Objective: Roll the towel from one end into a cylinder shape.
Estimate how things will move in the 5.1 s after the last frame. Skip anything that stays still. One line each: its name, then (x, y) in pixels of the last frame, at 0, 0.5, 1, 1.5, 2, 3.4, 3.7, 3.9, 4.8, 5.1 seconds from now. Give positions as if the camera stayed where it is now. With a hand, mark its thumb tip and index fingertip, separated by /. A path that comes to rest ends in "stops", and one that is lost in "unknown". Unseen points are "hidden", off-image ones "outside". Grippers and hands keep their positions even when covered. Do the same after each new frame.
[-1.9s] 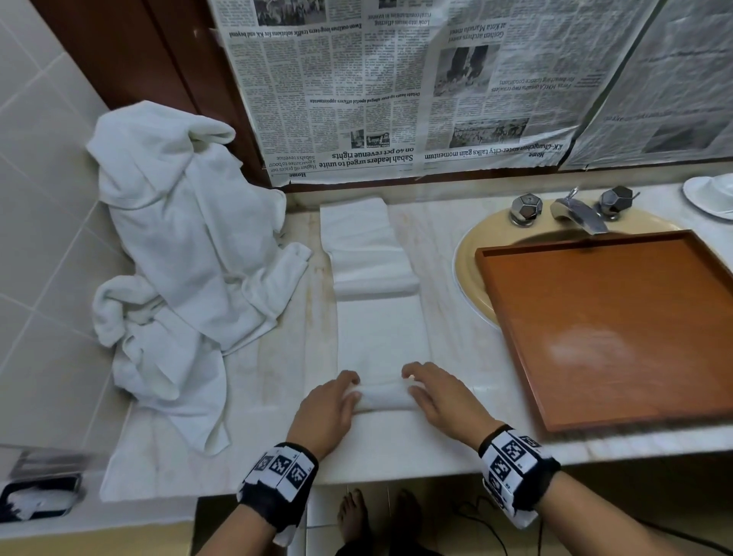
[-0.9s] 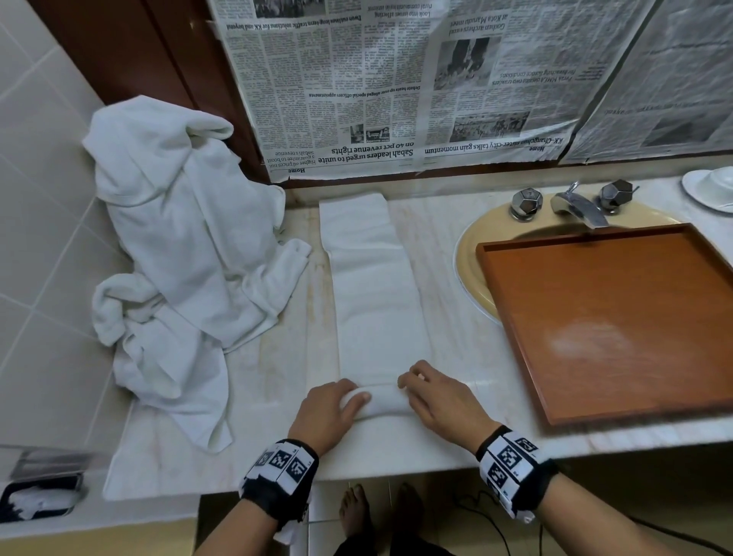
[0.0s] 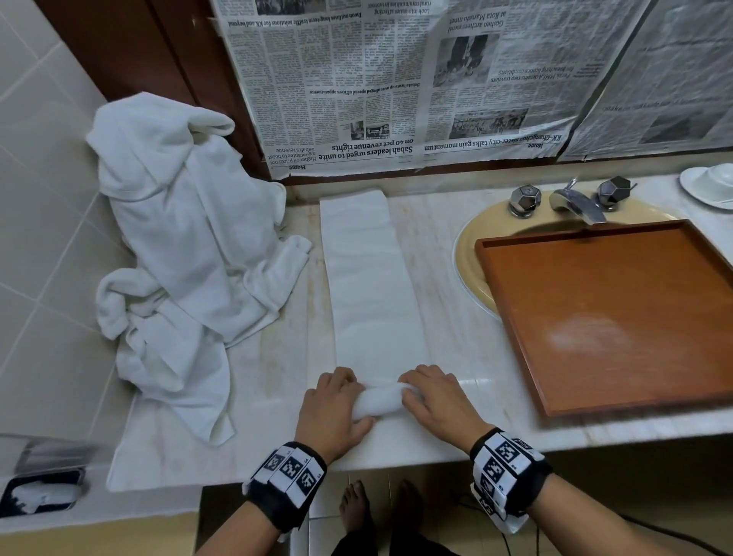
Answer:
white towel: (372, 307) (372, 306) (371, 302) (372, 301) (375, 313) (375, 316) (381, 323) stops
left hand: (373, 416)/(362, 391) (375, 401)/(363, 389) (376, 399)/(366, 380) (371, 379)/(365, 357) (371, 381)/(370, 377) (374, 396)/(370, 373) (376, 388)/(368, 374) (377, 389)/(362, 375) (373, 377)/(367, 362) (372, 368)/(362, 367)
right hand: (405, 390)/(400, 385) (402, 418)/(399, 395) (399, 372)/(389, 368) (395, 385)/(394, 374) (400, 415)/(404, 393) (388, 393)/(398, 377) (389, 386)/(400, 385) (391, 384)/(398, 376) (386, 380)/(395, 366) (388, 380)/(398, 369)

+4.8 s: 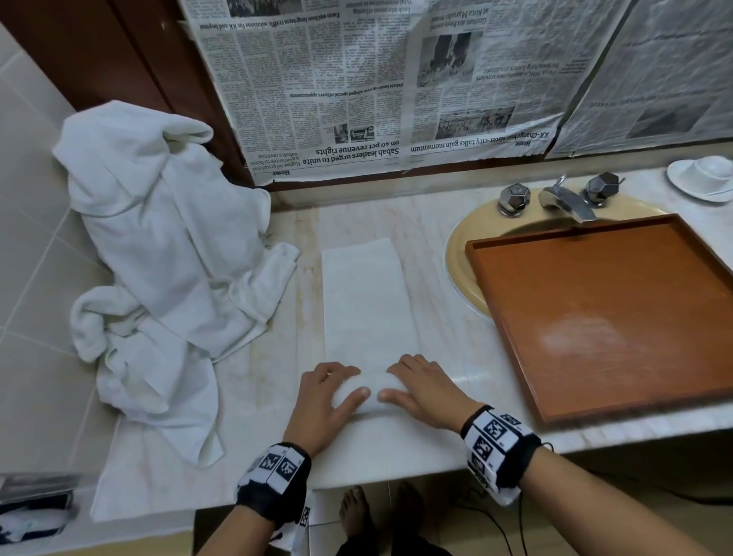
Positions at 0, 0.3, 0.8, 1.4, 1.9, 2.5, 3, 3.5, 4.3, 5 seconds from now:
white towel: (368, 332) (370, 335) (368, 336) (369, 339) (370, 343) (369, 339) (371, 343) (369, 347) (374, 374) (376, 363)
left hand: (365, 390)/(359, 373) (364, 380)/(355, 378) (364, 393)/(360, 378) (365, 381)/(362, 368) (358, 386)/(357, 369) (358, 369)/(356, 359) (364, 363)/(356, 363) (371, 383)/(361, 364) (367, 383)/(365, 380) (368, 358)/(365, 355)
right hand: (379, 393)/(388, 375) (380, 392)/(391, 378) (379, 378)/(391, 379) (378, 378)/(389, 377) (371, 378)/(382, 370) (376, 363)/(385, 360) (372, 387)/(391, 361) (381, 375)/(391, 359) (386, 383)/(396, 379) (383, 373)/(395, 368)

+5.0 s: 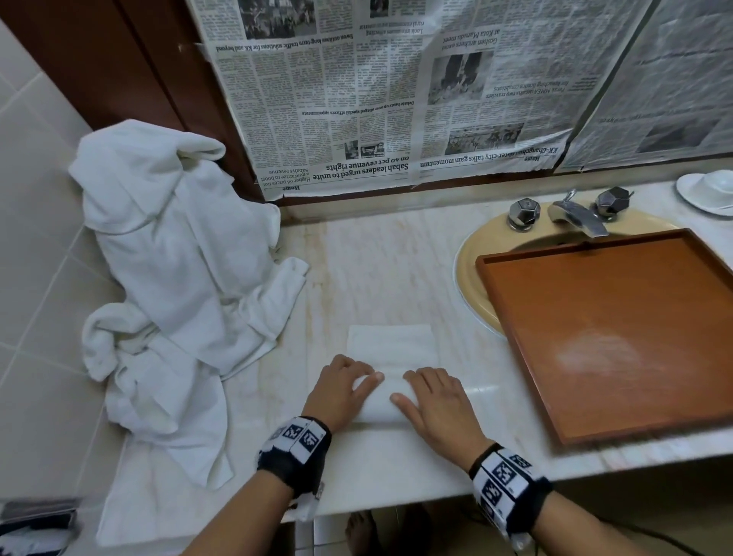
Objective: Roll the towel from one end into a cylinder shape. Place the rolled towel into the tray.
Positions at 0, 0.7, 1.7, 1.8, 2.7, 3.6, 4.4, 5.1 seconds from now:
white towel: (388, 382) (389, 378) (379, 364) (380, 363) (418, 388) (534, 361) (533, 372) (536, 370)
left hand: (380, 376)/(376, 373) (382, 374)/(373, 358) (372, 334)/(363, 339) (367, 327)/(357, 334) (398, 359)/(386, 337) (561, 350)/(551, 309) (559, 344)/(536, 319) (565, 366)/(537, 333)
right hand: (396, 392)/(407, 386) (409, 372)/(412, 379) (391, 357)/(397, 337) (386, 363)/(398, 337) (418, 403)/(447, 387) (578, 366)/(587, 357) (581, 379)/(587, 371) (586, 376)/(584, 372)

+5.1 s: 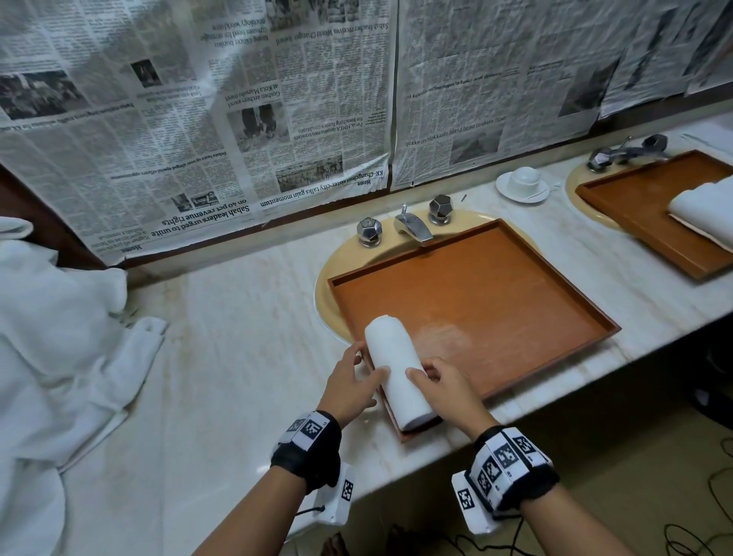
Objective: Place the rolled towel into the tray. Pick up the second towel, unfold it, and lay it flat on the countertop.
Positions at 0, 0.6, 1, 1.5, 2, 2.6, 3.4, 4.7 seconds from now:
white towel: (40, 327) (40, 327) (40, 327) (40, 327) (40, 327) (35, 323) (179, 352) (242, 428)
left hand: (386, 365)/(368, 340) (382, 364)/(364, 340) (342, 364)/(322, 334) (132, 415)/(115, 383) outside outside outside (77, 442)/(83, 446)
right hand: (408, 369)/(413, 366) (408, 365)/(422, 344) (374, 360)/(386, 323) (172, 398)/(196, 345) outside/(26, 341) outside (140, 335)/(146, 329) (282, 385)/(296, 376)

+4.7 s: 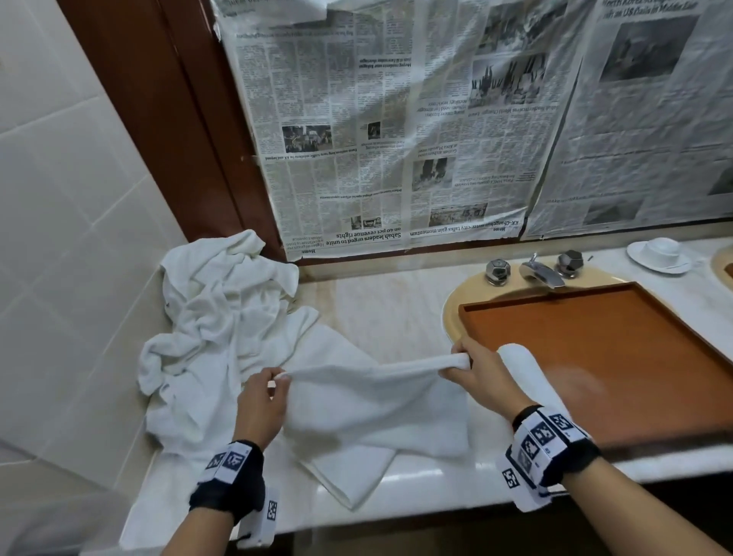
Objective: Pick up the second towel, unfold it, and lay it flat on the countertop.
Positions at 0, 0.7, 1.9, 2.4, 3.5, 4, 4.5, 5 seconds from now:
white towel: (369, 415) (398, 519) (395, 444) (387, 415) (379, 364) (381, 364) (378, 368) (374, 358)
left hand: (285, 375)/(286, 381) (353, 518)/(350, 523) (273, 338)/(275, 334) (275, 310)/(276, 310) (309, 285)/(312, 289) (314, 292)/(310, 285) (334, 307)/(326, 302) (431, 292)/(421, 292)
right hand: (441, 373)/(457, 367) (444, 490)/(459, 493) (492, 313)/(502, 320) (455, 294)/(468, 303) (417, 274)/(420, 277) (420, 275)/(423, 272) (438, 333)/(443, 336) (450, 383)/(446, 363)

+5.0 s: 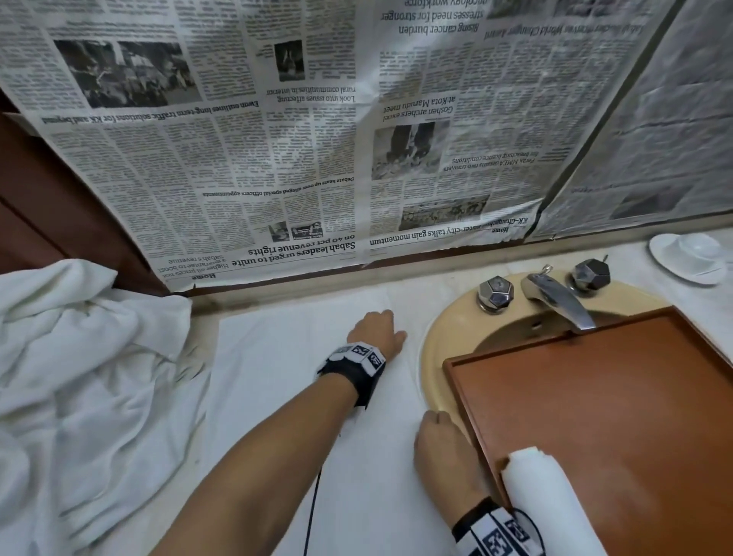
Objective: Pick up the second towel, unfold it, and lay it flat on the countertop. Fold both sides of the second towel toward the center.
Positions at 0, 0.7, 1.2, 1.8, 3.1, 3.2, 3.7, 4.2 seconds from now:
white towel: (321, 430) (333, 436) (268, 429) (271, 437) (298, 469) (303, 483) (280, 553) outside
left hand: (403, 330)/(387, 325) (376, 309)/(379, 305) (238, 339)/(240, 337) (229, 355)/(227, 352) (273, 390)/(272, 386) (276, 410)/(272, 403) (249, 448)/(260, 428) (229, 461)/(237, 451)
right hand: (433, 490)/(428, 462) (404, 422)/(403, 411) (265, 432)/(259, 428) (243, 441)/(246, 440) (344, 477)/(358, 465) (351, 533)/(371, 521) outside outside

